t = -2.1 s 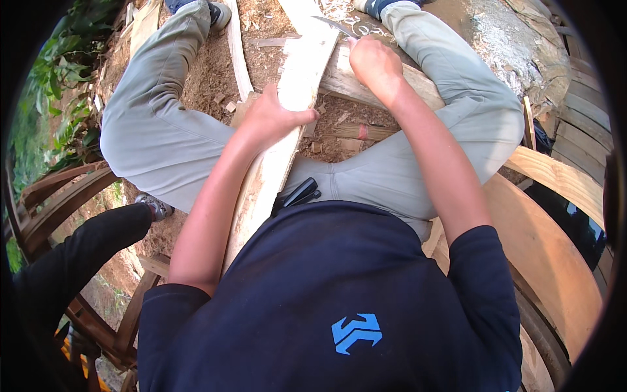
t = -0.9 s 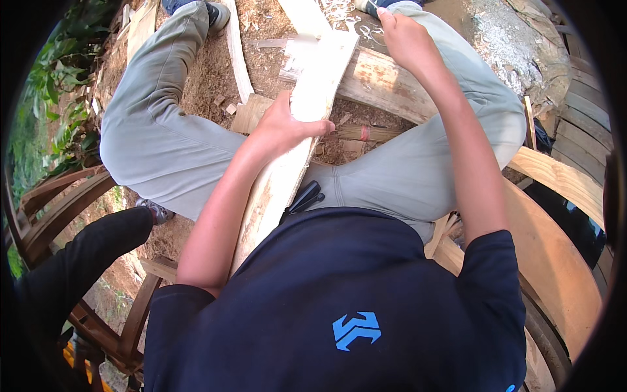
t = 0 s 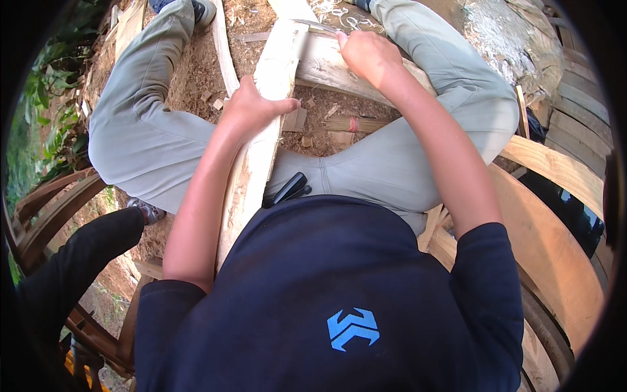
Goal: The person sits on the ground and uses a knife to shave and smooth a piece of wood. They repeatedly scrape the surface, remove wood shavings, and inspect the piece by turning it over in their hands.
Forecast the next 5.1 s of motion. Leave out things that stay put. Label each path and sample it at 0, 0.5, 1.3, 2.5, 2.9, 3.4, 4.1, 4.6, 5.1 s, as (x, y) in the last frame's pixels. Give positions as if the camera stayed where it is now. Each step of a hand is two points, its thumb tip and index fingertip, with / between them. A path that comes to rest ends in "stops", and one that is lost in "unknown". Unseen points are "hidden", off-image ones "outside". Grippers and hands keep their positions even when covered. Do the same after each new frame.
long pale wooden plank: (262, 147) (270, 151) (274, 154) (260, 153) (273, 156) (274, 159) (284, 161) (257, 147) (248, 140)
curved-blade knife: (335, 32) (370, 7) (344, 99) (310, 47) (350, 64) (323, 20) (365, 86) (314, 42) (291, 33)
left hand: (295, 106)/(257, 87) (311, 112)/(278, 89) (308, 118)/(276, 101) (306, 112)/(269, 92) (308, 121)/(270, 96) (314, 125)/(287, 101) (317, 128)/(282, 101) (288, 102)/(252, 88) (282, 98)/(260, 89)
right hand: (341, 34)/(355, 50) (373, 10)/(382, 24) (346, 108)/(369, 122) (315, 50)/(331, 62) (351, 69)/(372, 79) (321, 18)/(337, 31) (371, 91)/(393, 107) (308, 49)/(333, 58) (289, 35)/(311, 45)

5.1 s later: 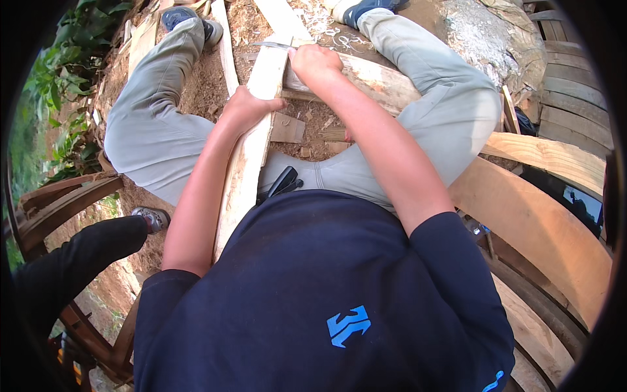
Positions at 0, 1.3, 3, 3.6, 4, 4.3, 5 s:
long pale wooden plank: (252, 144) (260, 149) (267, 149) (275, 151) (281, 155) (282, 154) (290, 155)
curved-blade knife: (291, 49) (318, 49) (317, 7) (346, 56) (332, 75) (323, 77) (339, 65)
left hand: (283, 106)/(264, 99) (286, 108)/(255, 94) (303, 105)/(287, 97) (308, 111)/(276, 95) (309, 115)/(280, 99) (307, 115)/(276, 102) (315, 119)/(286, 104)
right hand: (289, 50)/(309, 60) (316, 52)/(338, 62) (328, 12)/(332, 11) (350, 59)/(352, 48) (357, 91)/(339, 78) (353, 100)/(327, 79) (367, 79)/(345, 65)

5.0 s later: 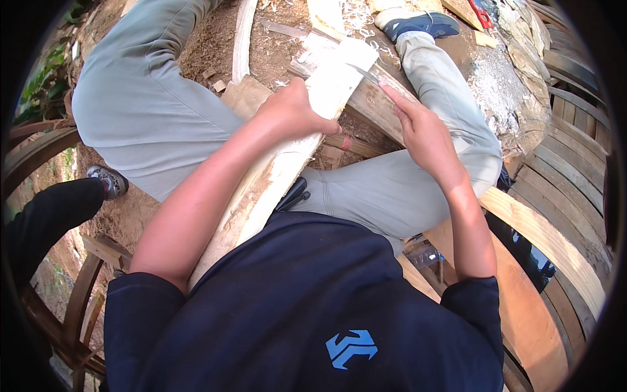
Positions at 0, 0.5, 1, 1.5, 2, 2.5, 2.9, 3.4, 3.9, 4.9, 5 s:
long pale wooden plank: (292, 157) (285, 159) (288, 159) (284, 153) (286, 151) (288, 150) (284, 140) (281, 122) (291, 135) (287, 132) (286, 131)
curved-blade knife: (380, 83) (382, 51) (381, 90) (378, 72) (392, 93) (408, 71) (377, 96) (382, 39) (413, 68) (417, 69) (393, 86)
left hand: (333, 129)/(301, 98) (332, 130)/(298, 93) (334, 128)/(303, 98) (330, 126)/(301, 93) (336, 124)/(314, 92) (337, 126)/(315, 87) (334, 117)/(314, 84) (329, 108)/(311, 83) (338, 115)/(322, 89) (334, 110)/(323, 83) (334, 109)/(322, 82)
right hand: (402, 109)/(386, 86) (394, 70)/(384, 49) (397, 117)/(387, 91) (378, 96)/(378, 76) (401, 119)/(395, 97) (408, 87)/(407, 73) (391, 112)/(381, 101) (394, 53)/(389, 47) (425, 86)/(414, 74) (433, 91)/(421, 77) (412, 109)/(401, 95)

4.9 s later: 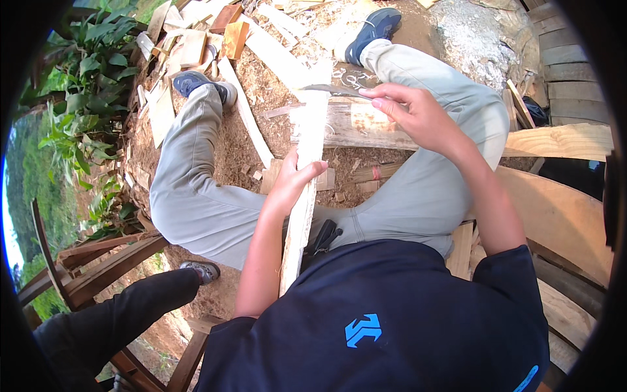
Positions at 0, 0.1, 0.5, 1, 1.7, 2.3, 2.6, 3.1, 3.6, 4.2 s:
long pale wooden plank: (305, 193) (304, 193) (298, 190) (286, 185) (309, 193) (316, 188) (314, 180) (180, 199) (128, 241) (84, 228)
curved-blade knife: (357, 93) (350, 119) (344, 114) (342, 9) (364, 60) (367, 68) (352, 57) (382, 67) (369, 94) (367, 110)
left hand: (323, 162)/(315, 144) (323, 162)/(315, 143) (315, 159)/(308, 149) (298, 155)/(296, 150) (331, 166)/(321, 151) (338, 165)/(323, 153) (339, 166)/(315, 141) (194, 123)/(153, 75) (71, 189)/(39, 183) (57, 204)/(45, 209)
right hand: (378, 100)/(367, 95) (373, 126)/(363, 120) (356, 119)/(352, 114) (355, 23)/(349, 17) (372, 69)/(371, 66) (348, 93)/(376, 66) (340, 84)/(369, 63) (374, 78)/(383, 68) (376, 106)/(375, 89) (305, 313)/(300, 298)

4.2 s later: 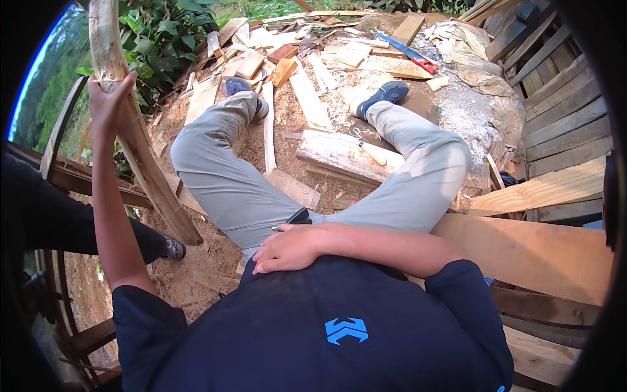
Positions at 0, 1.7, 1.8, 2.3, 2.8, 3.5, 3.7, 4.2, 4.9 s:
long pale wooden plank: (125, 113) (118, 14) outside outside (278, 35) (270, 39) (266, 40) (279, 34) (286, 38)

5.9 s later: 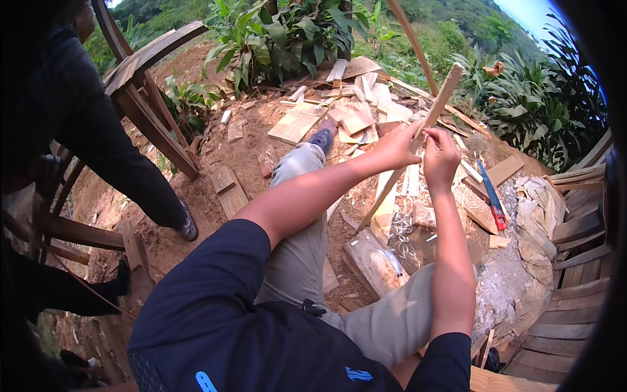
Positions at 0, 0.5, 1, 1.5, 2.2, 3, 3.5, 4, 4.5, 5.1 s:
long pale wooden plank: (411, 149) (409, 147) (396, 138) (406, 144) (416, 151) (426, 162) (420, 155) (429, 162) (400, 143) (425, 159)
left hand: (419, 154)/(423, 121) (415, 149)/(419, 132) (401, 135)/(398, 128) (410, 145)/(409, 136) (420, 164)/(421, 153) (427, 173)/(427, 162) (422, 167)/(422, 152) (428, 175)/(429, 164) (407, 145)/(407, 134) (426, 172)/(424, 163)
right hand: (432, 137)/(430, 131) (455, 138)/(452, 131) (480, 151)/(483, 151) (419, 131)/(424, 133) (457, 115)/(473, 105) (504, 126)/(506, 130) (496, 118)/(509, 111) (494, 123)/(499, 117) (425, 148)/(428, 143) (478, 120)/(483, 116)

